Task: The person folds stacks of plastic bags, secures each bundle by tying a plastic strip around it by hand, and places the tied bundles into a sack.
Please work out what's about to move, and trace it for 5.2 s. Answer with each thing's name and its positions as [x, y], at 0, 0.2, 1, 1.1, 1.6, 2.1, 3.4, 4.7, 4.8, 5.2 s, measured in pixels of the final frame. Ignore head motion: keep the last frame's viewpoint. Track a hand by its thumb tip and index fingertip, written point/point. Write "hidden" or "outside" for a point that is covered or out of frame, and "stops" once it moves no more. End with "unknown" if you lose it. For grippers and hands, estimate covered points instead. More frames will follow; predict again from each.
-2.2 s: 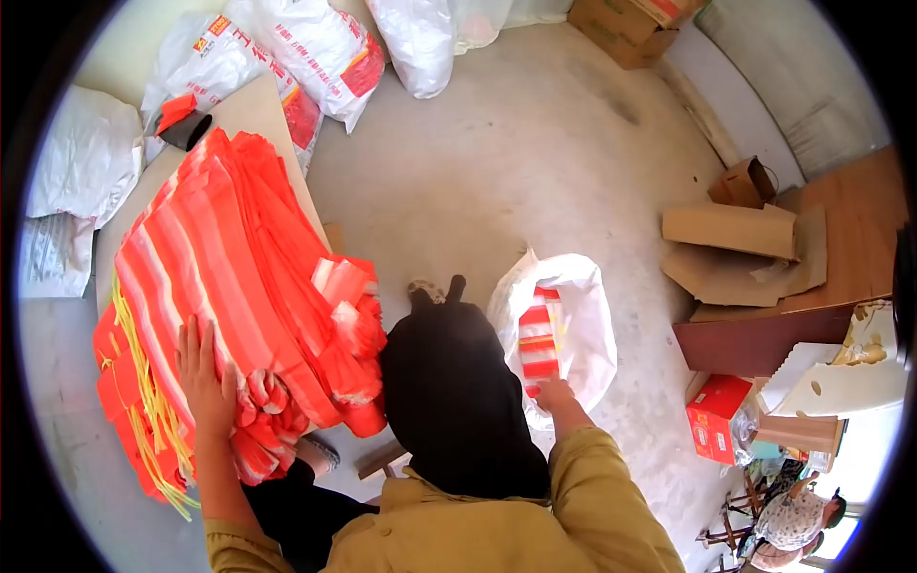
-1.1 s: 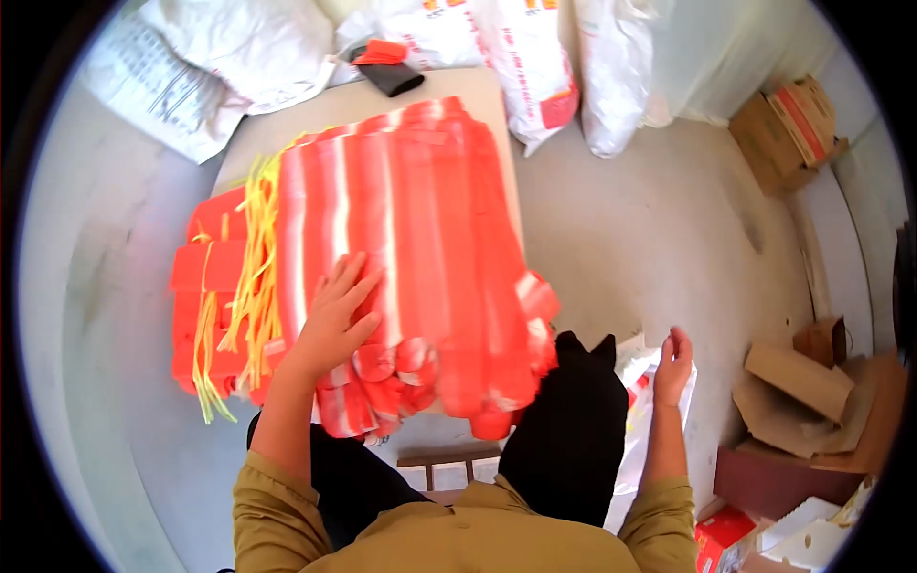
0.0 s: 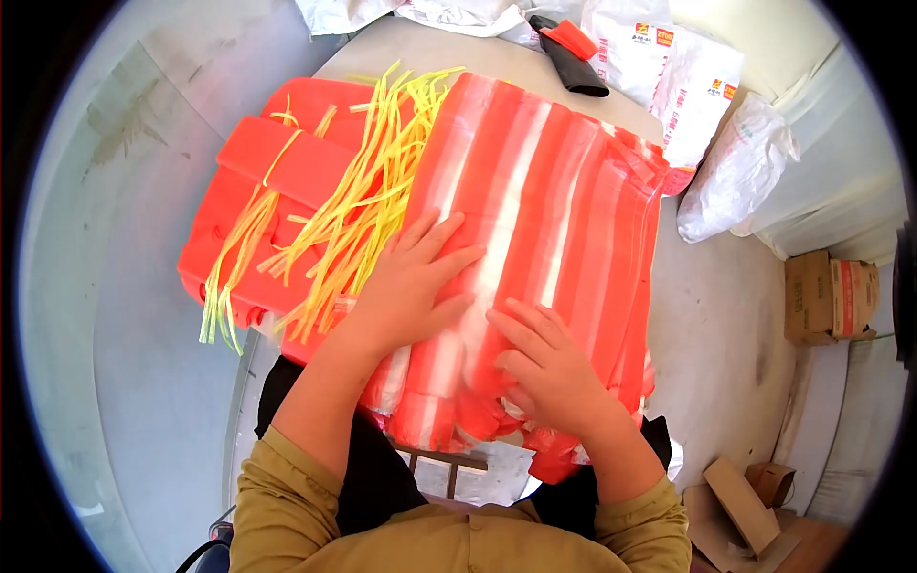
stack of red-and-white striped plastic bags: [513, 236] [511, 240] [496, 238] [493, 240] [494, 240] [506, 234] [528, 231] stops
left hand: [461, 295]/[475, 249] [440, 257]/[445, 227] [377, 240]/[387, 224] [394, 270]/[383, 232] [376, 352]/[376, 276] [453, 299]/[455, 256] [483, 319]/[491, 312] [485, 353]/[501, 346] stops
right hand: [505, 377]/[508, 364] [525, 352]/[533, 347] [548, 329]/[550, 318] [548, 329]/[551, 317] [517, 379]/[514, 380] [516, 384]/[517, 389] [619, 318]/[614, 306] [580, 368]/[555, 337] [581, 369]/[553, 334] [574, 367]/[541, 341]

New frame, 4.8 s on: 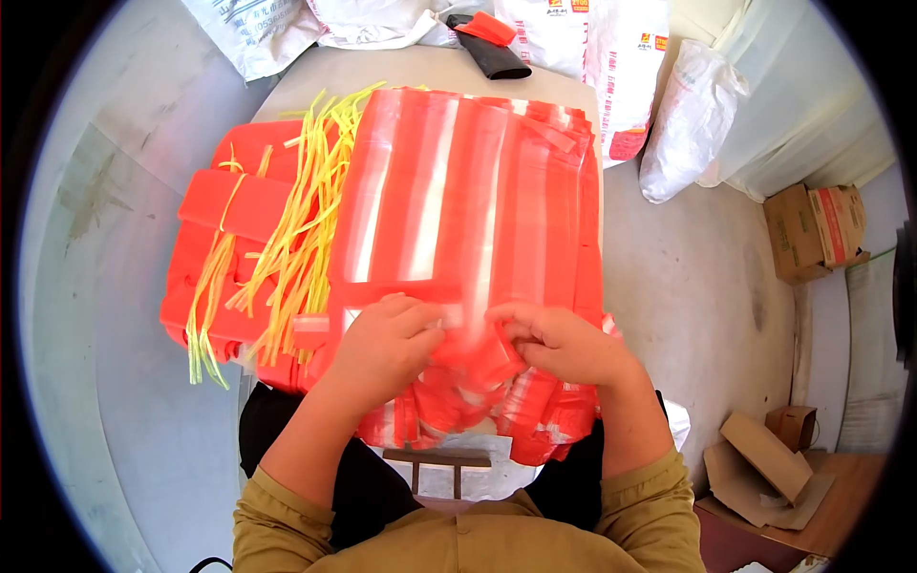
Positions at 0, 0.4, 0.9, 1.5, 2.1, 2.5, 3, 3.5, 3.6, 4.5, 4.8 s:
stack of red-and-white striped plastic bags: [458, 222] [452, 219] [453, 218] [453, 219] [449, 218] [448, 220] [451, 217] [448, 214] [449, 215] [447, 215] [453, 245]
left hand: [424, 346]/[434, 335] [423, 347]/[431, 337] [425, 352]/[431, 339] [425, 350]/[433, 336] [418, 354]/[435, 342] [421, 343]/[437, 332] [430, 318]/[430, 306] [439, 321]/[433, 302] [438, 328]/[435, 300] [390, 308]/[405, 288] [372, 331]/[365, 325]
right hand: [525, 345]/[487, 314] [516, 343]/[475, 323] [499, 316]/[474, 302] [470, 305]/[459, 288] [454, 303]/[442, 276] [449, 305]/[439, 280] [456, 304]/[444, 273] [462, 351]/[454, 330] [469, 350]/[460, 325] [489, 326]/[469, 298] [510, 341]/[498, 329]

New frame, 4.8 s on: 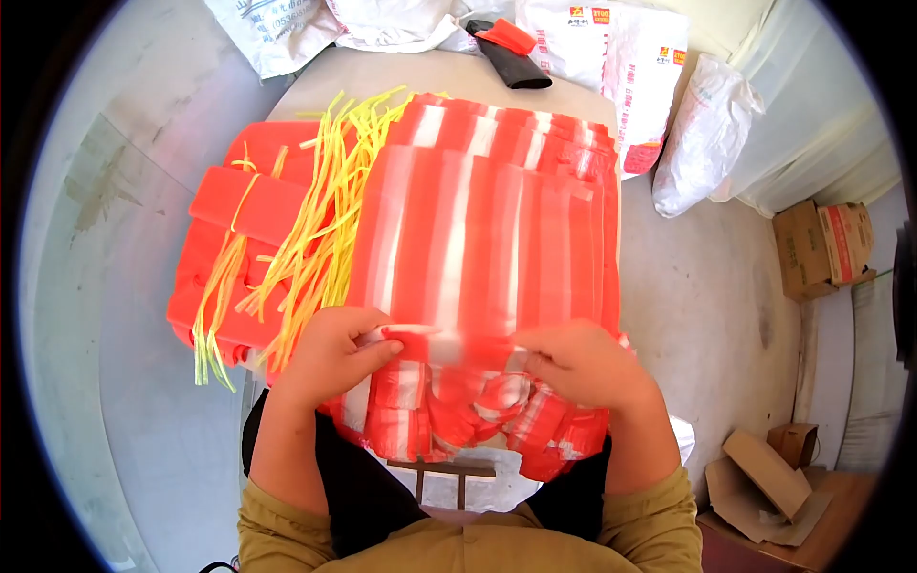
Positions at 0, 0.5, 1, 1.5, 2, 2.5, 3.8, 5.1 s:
stack of red-and-white striped plastic bags: [476, 261] [481, 262] [477, 262] [473, 259] [474, 258] [475, 289] [477, 299] [485, 303]
left hand: [390, 345]/[383, 338] [399, 307]/[381, 303] [361, 327]/[354, 310] [349, 354]/[367, 313] [339, 342]/[357, 316] [355, 291]/[358, 295] [363, 290]/[359, 299] [356, 297]/[355, 300]
right hand: [529, 360]/[517, 347] [558, 332]/[553, 296] [563, 325]/[558, 314] [572, 353]/[563, 313] [591, 334]/[578, 318] [590, 303]/[593, 294] [581, 288]/[587, 261] [587, 263]/[592, 249]

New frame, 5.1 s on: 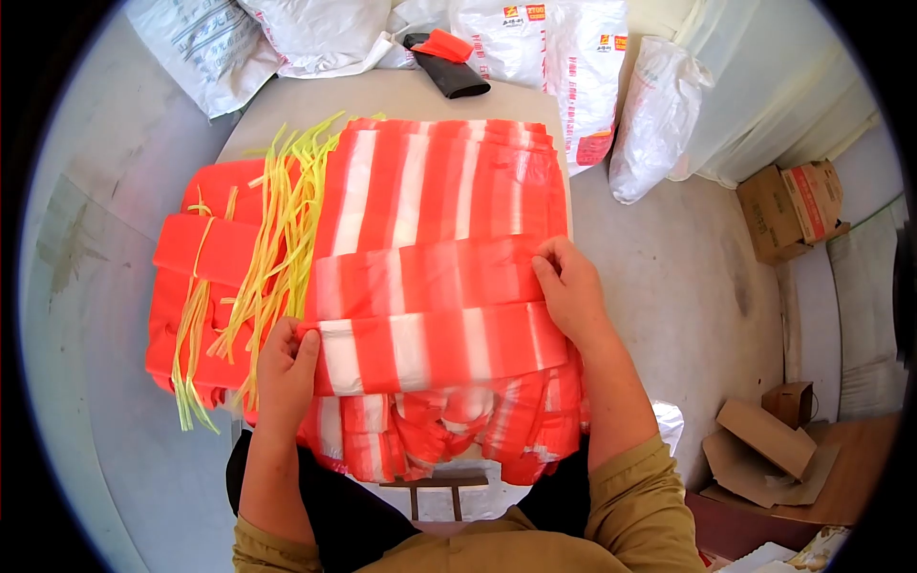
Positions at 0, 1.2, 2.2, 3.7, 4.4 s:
left hand: [311, 330]/[311, 333] [317, 327]/[319, 335] [351, 382]/[346, 332] [320, 323]/[300, 282] [327, 342]/[325, 303]
right hand: [534, 266]/[538, 251] [553, 289]/[559, 262] [501, 380]/[473, 337] [552, 303]/[553, 265] [564, 280]/[562, 273]

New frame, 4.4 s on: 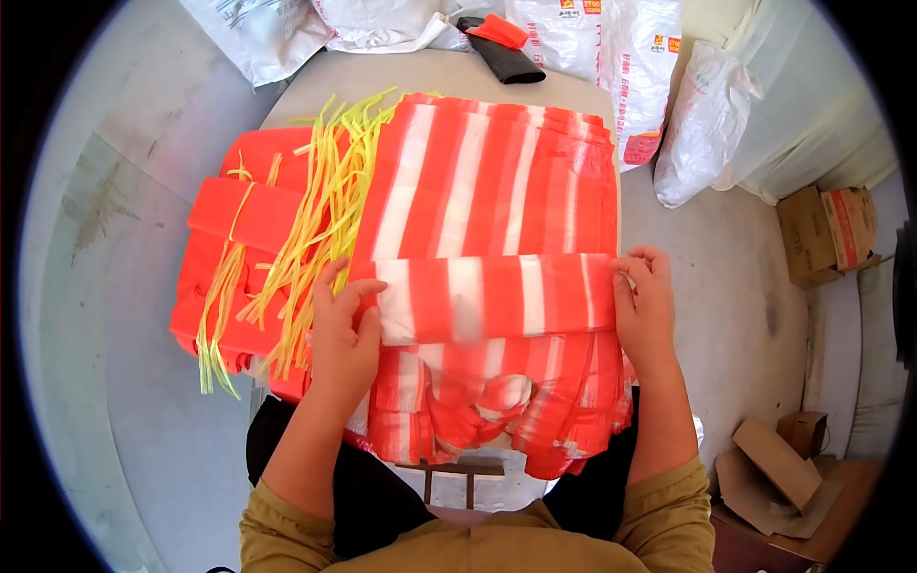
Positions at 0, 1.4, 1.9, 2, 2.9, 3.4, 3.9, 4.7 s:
stack of red-and-white striped plastic bags: [490, 297] [500, 304] [502, 305] [499, 306] [487, 294] [490, 309] [495, 304] [491, 315]
left hand: [367, 315]/[369, 275] [456, 387]/[455, 294] [447, 372]/[457, 288] [438, 371]/[452, 290] [419, 352]/[426, 269] [408, 350]/[451, 308] [458, 384]/[482, 345] [424, 350]/[424, 309]
right hand: [614, 275]/[613, 269] [536, 351]/[535, 349] [541, 375]/[538, 371] [541, 385]/[534, 379] [457, 368]/[442, 323] [486, 325]/[493, 282] [579, 264]/[589, 217] [546, 278]/[555, 230]

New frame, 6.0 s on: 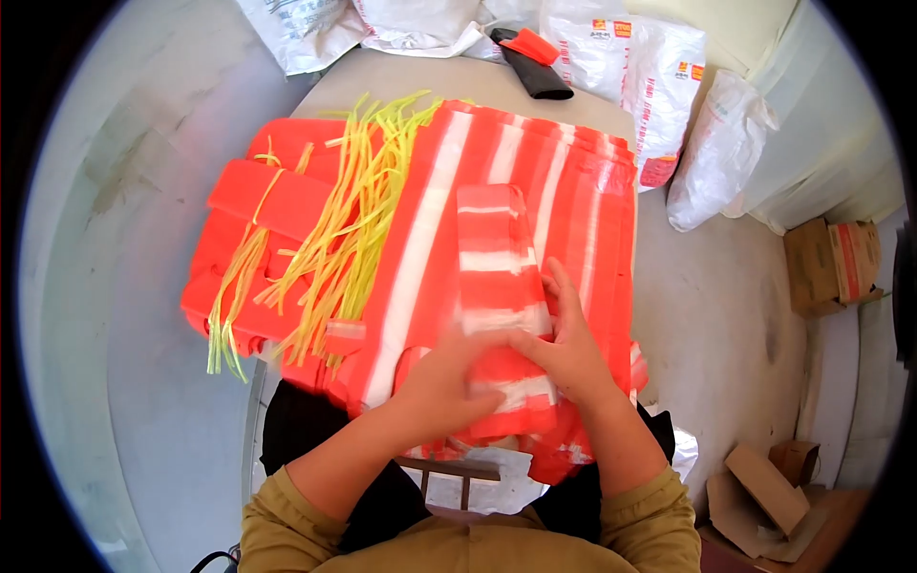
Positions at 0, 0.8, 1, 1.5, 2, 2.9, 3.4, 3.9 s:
stack of red-and-white striped plastic bags: [503, 304] [512, 306] [512, 302] [494, 310] [474, 309] [480, 302] stops
yellow plastic tying strip: hidden hidden hidden [443, 261] [428, 243] [537, 314] [539, 303] [546, 312]
left hand: [496, 395]/[507, 332] [366, 254]/[356, 231] [368, 251]/[358, 232] [430, 311]/[480, 322] [468, 335]/[470, 295] [412, 277]/[427, 239] [405, 285]/[404, 284] [420, 330]/[435, 328]
right hand: [508, 332]/[550, 259] [533, 333]/[561, 256] [535, 332]/[559, 254] [530, 321]/[519, 276] [536, 303]/[510, 294] [579, 329]/[566, 325] [591, 314]/[581, 318] [607, 296]/[599, 307]

